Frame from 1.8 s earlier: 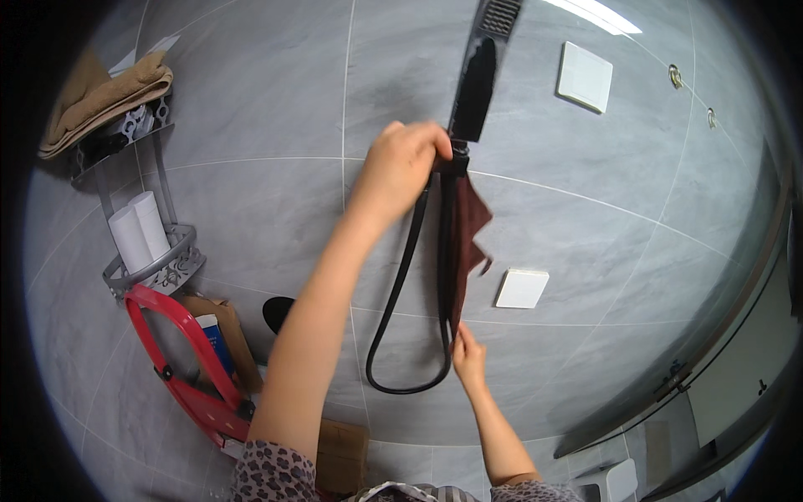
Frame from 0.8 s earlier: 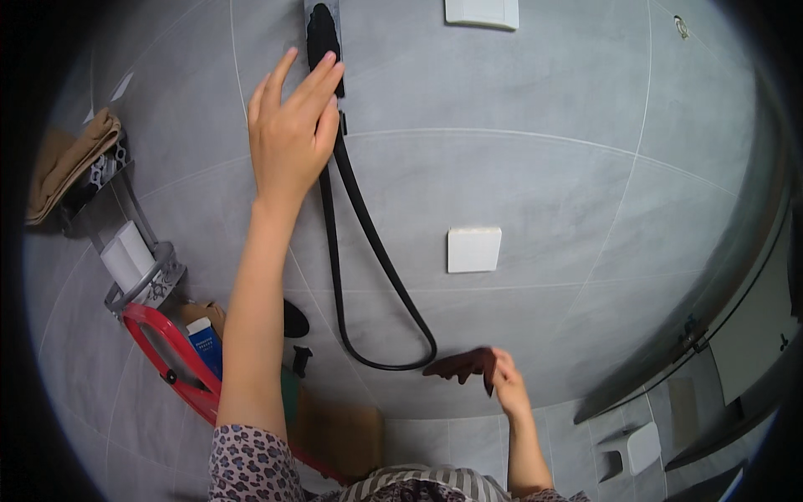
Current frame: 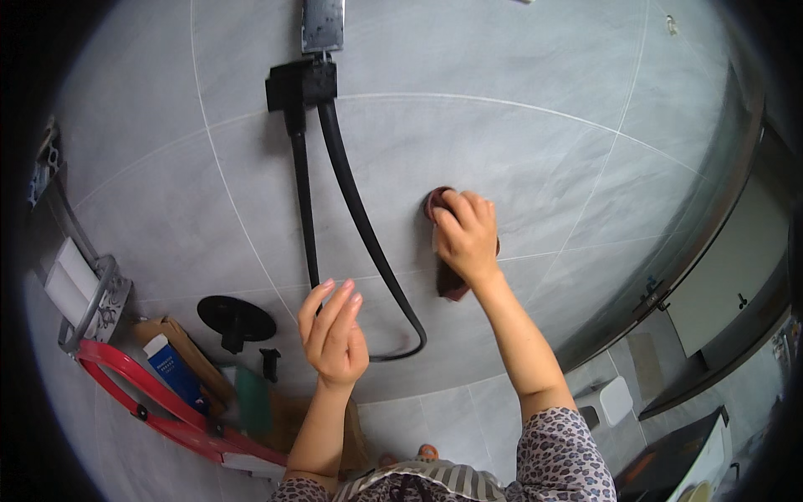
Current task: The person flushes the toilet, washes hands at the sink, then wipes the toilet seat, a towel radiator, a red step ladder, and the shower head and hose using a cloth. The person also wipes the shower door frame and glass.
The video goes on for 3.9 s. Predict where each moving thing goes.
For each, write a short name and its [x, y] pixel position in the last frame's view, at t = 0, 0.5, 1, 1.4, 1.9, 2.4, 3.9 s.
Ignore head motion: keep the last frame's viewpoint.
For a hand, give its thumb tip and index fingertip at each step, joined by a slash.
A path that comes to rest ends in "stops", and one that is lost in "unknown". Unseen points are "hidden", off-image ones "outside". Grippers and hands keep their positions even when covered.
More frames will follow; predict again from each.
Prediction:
dark brown cloth: [448, 245] [451, 234] [484, 238] [489, 245] [498, 295] [516, 215] [484, 271]
left hand: [346, 315]/[354, 294] [393, 314]/[402, 295] [425, 269]/[436, 248] [425, 269]/[432, 252] [467, 301]/[465, 288] [433, 285]/[436, 260] [409, 273]/[404, 249]
right hand: [445, 222]/[439, 210] [449, 214]/[443, 208] [476, 212]/[475, 203] [504, 215]/[498, 207] [549, 286]/[540, 274] [511, 232]/[516, 202] [494, 267]/[499, 240]

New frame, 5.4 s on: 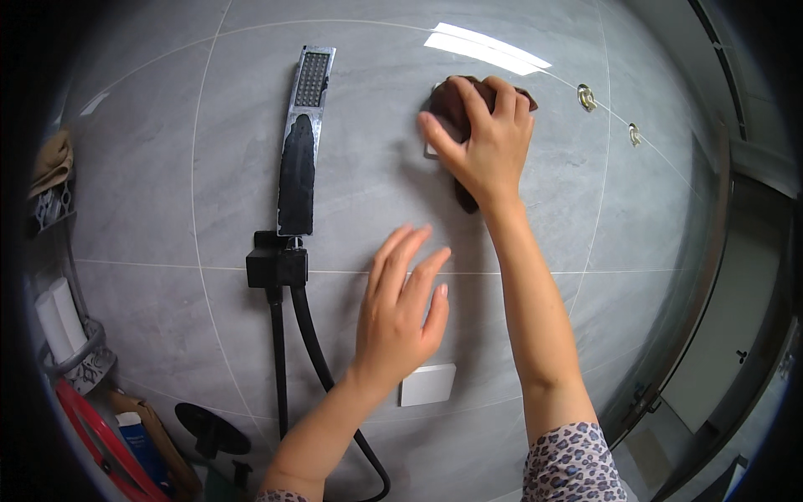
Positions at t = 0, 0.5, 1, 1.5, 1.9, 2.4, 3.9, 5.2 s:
dark brown cloth: [462, 119] [468, 103] [515, 123] [502, 124] [461, 62] [501, 111] [395, 179] [402, 177]
left hand: [436, 287]/[443, 252] [440, 256]/[449, 226] [411, 276]/[420, 244] [352, 307]/[360, 272] [375, 321]/[382, 283] [420, 334]/[434, 302] [345, 372]/[356, 344] [380, 394]/[396, 370]
right hand: [439, 122]/[455, 92] [439, 85]/[442, 73] [473, 72]/[481, 76] [487, 67]/[505, 73] [464, 54]/[477, 41] [503, 89]/[506, 63] [388, 179]/[405, 142] [388, 170]/[387, 136]

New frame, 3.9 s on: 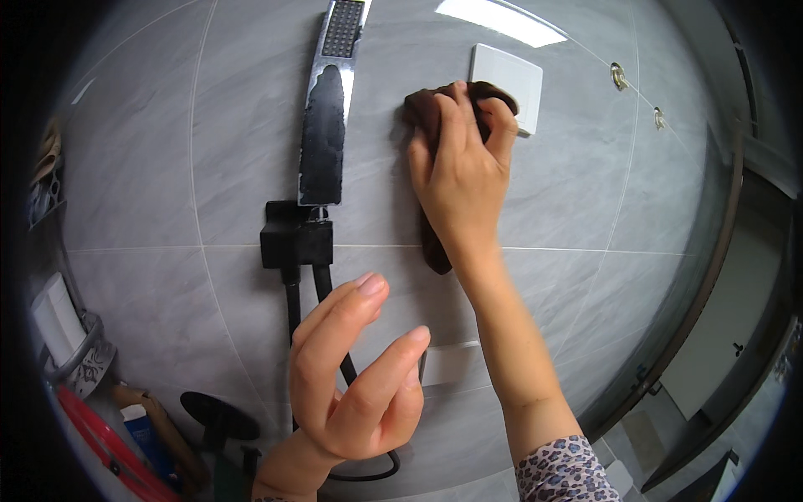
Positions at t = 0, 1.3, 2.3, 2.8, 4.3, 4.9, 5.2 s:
dark brown cloth: [435, 144] [445, 142] [538, 236] [524, 288] outside outside outside
left hand: [392, 361]/[408, 330] [433, 385]/[453, 358] [446, 460]/[447, 434] outside/[446, 485] outside outside outside/[628, 497]
right hand: [426, 144]/[448, 105] [429, 134]/[432, 97] [541, 205]/[550, 179] [518, 246]/[516, 224] outside outside outside/[631, 500]

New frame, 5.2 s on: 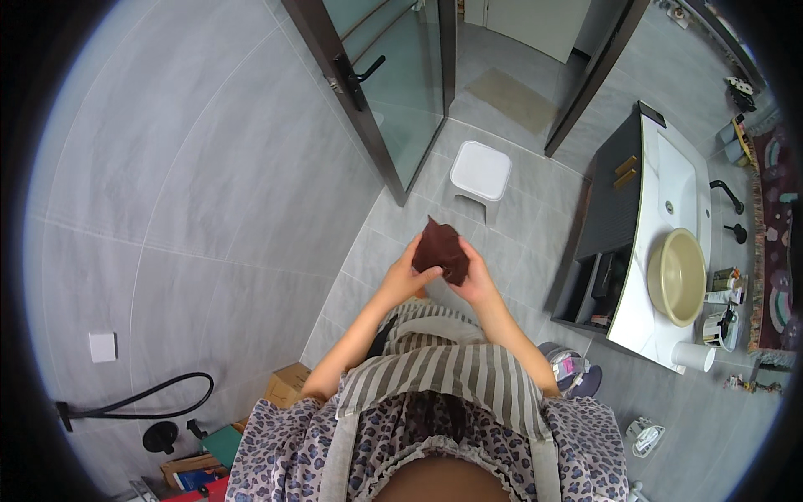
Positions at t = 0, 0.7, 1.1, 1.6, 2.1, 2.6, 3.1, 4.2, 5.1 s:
dark brown cloth: [440, 252] [409, 133] [420, 130] [430, 116] [451, 102] outside hidden hidden hidden
left hand: [435, 269]/[425, 239] [353, 126]/[363, 125] [376, 119]/[391, 117] [411, 111]/[416, 104] [421, 112]/[440, 97] outside [246, 0]/outside outside unknown
right hand: [464, 236]/[443, 235] [451, 124]/[442, 130] [452, 105]/[440, 107] [458, 149]/[457, 142] [436, 87]/[436, 82] outside unknown

